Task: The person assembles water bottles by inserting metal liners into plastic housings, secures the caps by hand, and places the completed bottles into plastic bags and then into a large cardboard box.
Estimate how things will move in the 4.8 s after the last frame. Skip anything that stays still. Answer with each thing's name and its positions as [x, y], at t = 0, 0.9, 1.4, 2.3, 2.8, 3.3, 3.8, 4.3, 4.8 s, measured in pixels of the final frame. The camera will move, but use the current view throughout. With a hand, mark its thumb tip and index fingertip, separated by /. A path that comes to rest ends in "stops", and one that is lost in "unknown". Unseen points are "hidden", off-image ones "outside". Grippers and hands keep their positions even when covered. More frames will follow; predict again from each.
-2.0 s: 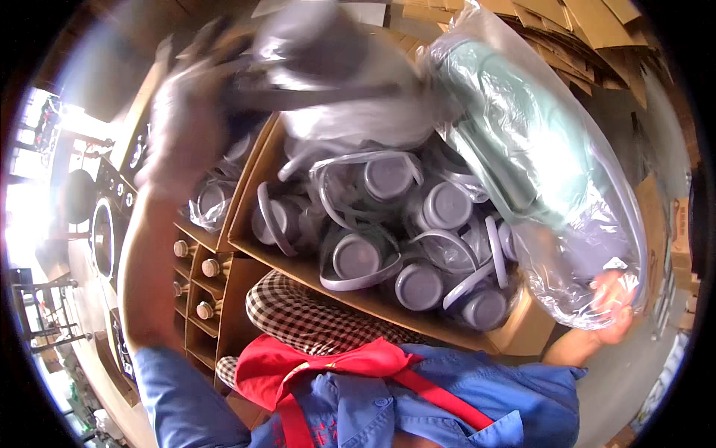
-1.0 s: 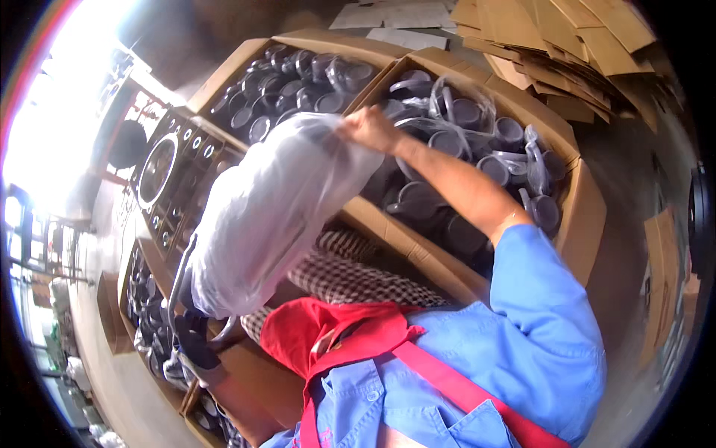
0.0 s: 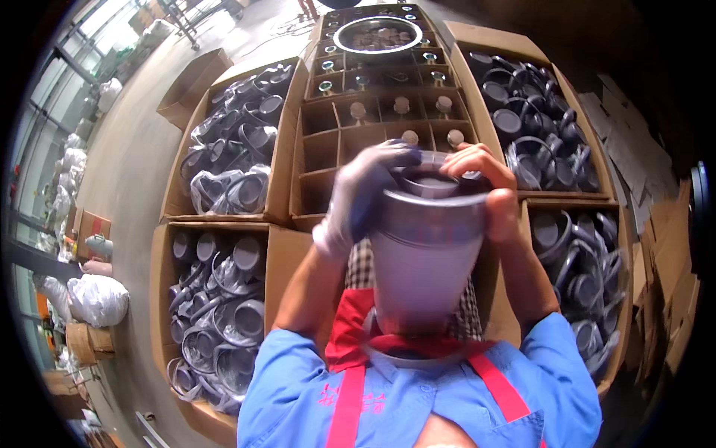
lavender flask housing with handle: [425, 258] [457, 251] [457, 251] [457, 251] [457, 251] [457, 251] [422, 296] [407, 296] [407, 266]
gray-purple round base cap: [434, 193] [438, 102] [438, 153] [430, 134] [491, 79] [475, 89] [447, 165] [445, 167] [447, 171]
shiny silver flask liner: [358, 114] [372, 103] [375, 101] [460, 187] [436, 197] [436, 197] hidden hidden hidden
left hand: [414, 205]/[419, 159] [375, 79]/[379, 79] [370, 87]/[380, 72] [438, 163]/[450, 159] [410, 108]/[424, 87] [426, 145]/[446, 98] [429, 215]/[436, 161] [443, 215]/[435, 150] [439, 218]/[433, 160]
right hand: [511, 180]/[457, 163] [469, 89]/[453, 91] [463, 122]/[459, 121] [449, 128]/[447, 121] [460, 97]/[450, 90] [477, 90]/[448, 82] [494, 121]/[426, 140] [481, 250]/[477, 131] [482, 182]/[464, 156]

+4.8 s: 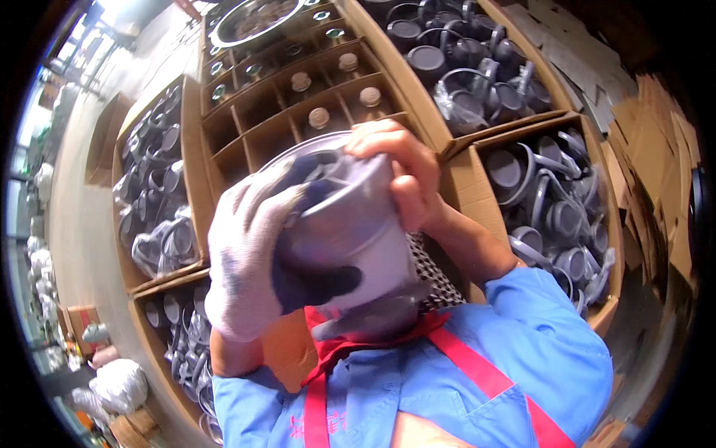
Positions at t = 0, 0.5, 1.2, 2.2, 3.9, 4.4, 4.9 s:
lavender flask housing with handle: [358, 263] [340, 275] [362, 243] [393, 240] [422, 257] [380, 233] [326, 258]
thin clear plastic bag: hidden hidden hidden hidden [243, 144] [283, 115] [319, 180]
gray-purple round base cap: [330, 196] [316, 209] [328, 182] [351, 179] [440, 238] [382, 167] hidden
left hand: [338, 266]/[297, 200] [271, 227]/[266, 165] [235, 223]/[270, 169] [287, 193]/[287, 150] [110, 190]/[102, 183] [270, 160]/[268, 145] [307, 345]/[298, 325]
right hand: [387, 187]/[354, 155] [395, 184]/[361, 192] [380, 116]/[329, 138] [407, 70]/[342, 118] [423, 218]/[406, 161] [411, 77]/[391, 86] [444, 369]/[431, 357]

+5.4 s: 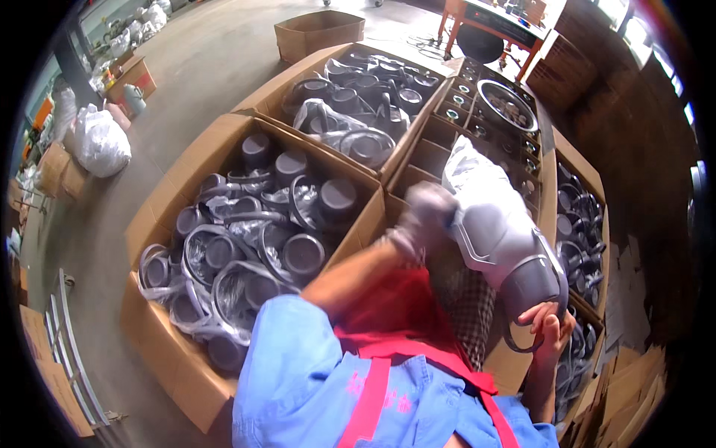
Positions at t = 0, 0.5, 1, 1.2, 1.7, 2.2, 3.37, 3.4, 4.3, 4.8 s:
lavender flask housing with handle: [506, 246] [400, 74] [306, 77] [281, 98] [291, 115] stops
thin clear plastic bag: [487, 213] [383, 66] [306, 83] [290, 105] [294, 122] hidden hidden hidden hidden hidden
gray-purple round base cap: hidden hidden hidden hidden hidden hidden [531, 209] [525, 205] [537, 181] [467, 203]
mint green flask housing with handle: [389, 121] [389, 121] [389, 121] [389, 121] [390, 118] [466, 106] [487, 270] [481, 269] [478, 270] [483, 281]
thin clear plastic bag: hidden hidden [388, 125] [387, 126] [385, 128] [452, 82] [411, 279] stops
shiny silver flask liner: hidden [517, 247] [517, 247] hidden hidden hidden hidden hidden hidden [511, 287]
left hand: [457, 234]/[459, 231] [334, 145]/[333, 136] [341, 139]/[335, 140] [342, 142]/[337, 143] [346, 139]/[340, 137] [354, 98]/[357, 93] [455, 321]/[452, 315] [452, 324]/[446, 319] [521, 190]/[519, 175] [453, 171]/[447, 171]
right hand: [555, 316]/[538, 328] [461, 83]/[463, 103] [321, 51]/[327, 46] [327, 76]/[322, 76] [392, 105]/[393, 115] [537, 158]/[537, 129] [539, 198]/[533, 200] [533, 195]/[527, 199] [552, 192]/[536, 182] [496, 283]/[507, 268]

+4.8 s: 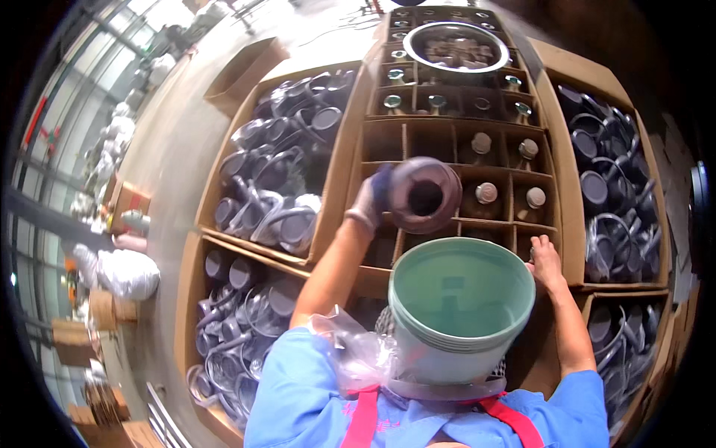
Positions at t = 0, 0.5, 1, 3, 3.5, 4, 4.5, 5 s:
gray-purple round base cap: [424, 196] [386, 202] hidden [408, 119] [461, 333] [447, 325] [465, 322] [480, 392]
mint green flask housing with handle: [459, 314] [459, 314] [459, 314] [459, 314] [465, 337] [449, 345] [458, 325] [458, 375]
shiny silver flask liner: [534, 267] [583, 202] [450, 278] [423, 338] hidden hidden hidden hidden
left hand: [388, 165]/[387, 164] [465, 176]/[500, 182] [382, 331]/[400, 177] [450, 218]/[379, 64] [433, 339]/[505, 329] [414, 358]/[443, 333] [409, 325]/[446, 283] [425, 438]/[442, 427]
right hand: [518, 260]/[525, 236] [638, 240]/[678, 195] [596, 202]/[500, 173] [481, 119]/[454, 97] [566, 217]/[474, 241] [499, 415]/[523, 289] [586, 218]/[484, 239] [505, 368]/[491, 325]

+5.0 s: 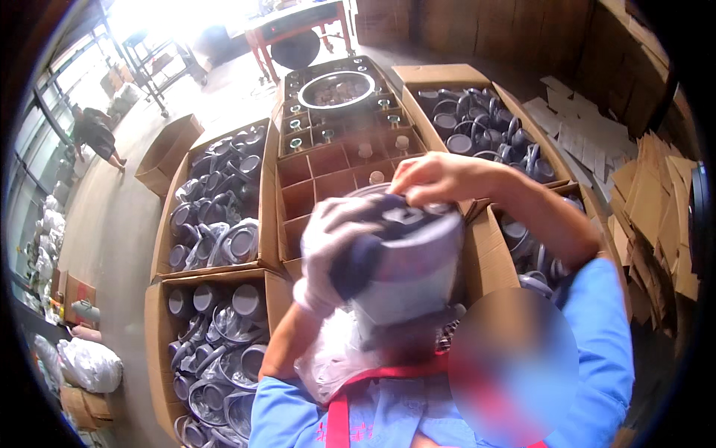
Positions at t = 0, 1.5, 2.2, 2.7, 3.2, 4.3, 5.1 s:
gray-purple round base cap: [405, 230] [496, 265] [480, 219] [382, 221] [369, 200] hidden hidden
mint green flask housing with handle: [408, 286] [427, 315] [433, 288] [388, 272] [375, 264] [362, 273] [290, 409]
thin clear plastic bag: [336, 356] [336, 356] [336, 369] [325, 153] [357, 222] [352, 256] [272, 398]
lavender flask housing with handle: hidden hidden hidden hidden hidden [259, 351] [143, 383]
thin clear plastic bag: hidden hidden hidden hidden hidden [259, 358] [154, 372]
left hand: [383, 243]/[386, 227] [294, 279]/[296, 238] [327, 365]/[325, 354] [286, 125]/[306, 123] [332, 311]/[335, 300] [267, 357]/[252, 351] [126, 443]/[111, 440]
right hand: [409, 209]/[392, 203] [492, 253]/[489, 235] [479, 205]/[487, 203] [377, 142]/[379, 138] [415, 259]/[406, 241] [441, 277]/[450, 280] [383, 401]/[376, 393]

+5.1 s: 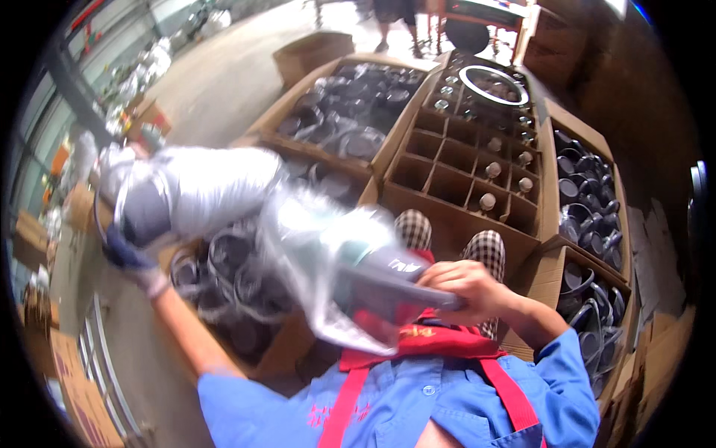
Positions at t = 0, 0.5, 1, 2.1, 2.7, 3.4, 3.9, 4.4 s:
mint green flask housing with handle: [358, 263] [282, 241] hidden hidden hidden hidden hidden hidden
thin clear plastic bag: [330, 258] [281, 236] hidden hidden hidden hidden hidden hidden
lavender flask housing with handle: [190, 193] [202, 203] [336, 202] [478, 238] [472, 225] [486, 223] [447, 237] [477, 215]
thin clear plastic bag: [213, 188] [221, 192] [363, 202] hidden [491, 281] [482, 315] stops
gray-purple round base cap: hidden hidden hidden [533, 178] [526, 167] [543, 160] [475, 165] [510, 148]
left hand: [121, 230]/[108, 220] [117, 251]/[112, 241] [192, 207]/[198, 221] [393, 314]/[400, 311] [388, 303]/[393, 294] [402, 302]/[411, 289] [448, 139]/[460, 147] [471, 108]/[483, 112]
right hand: [430, 313]/[428, 302] [280, 235]/[292, 242] [447, 184]/[445, 181] [542, 175]/[545, 187] [468, 297]/[472, 275] [555, 160]/[550, 170] [477, 150]/[476, 158] [552, 153]/[512, 142]

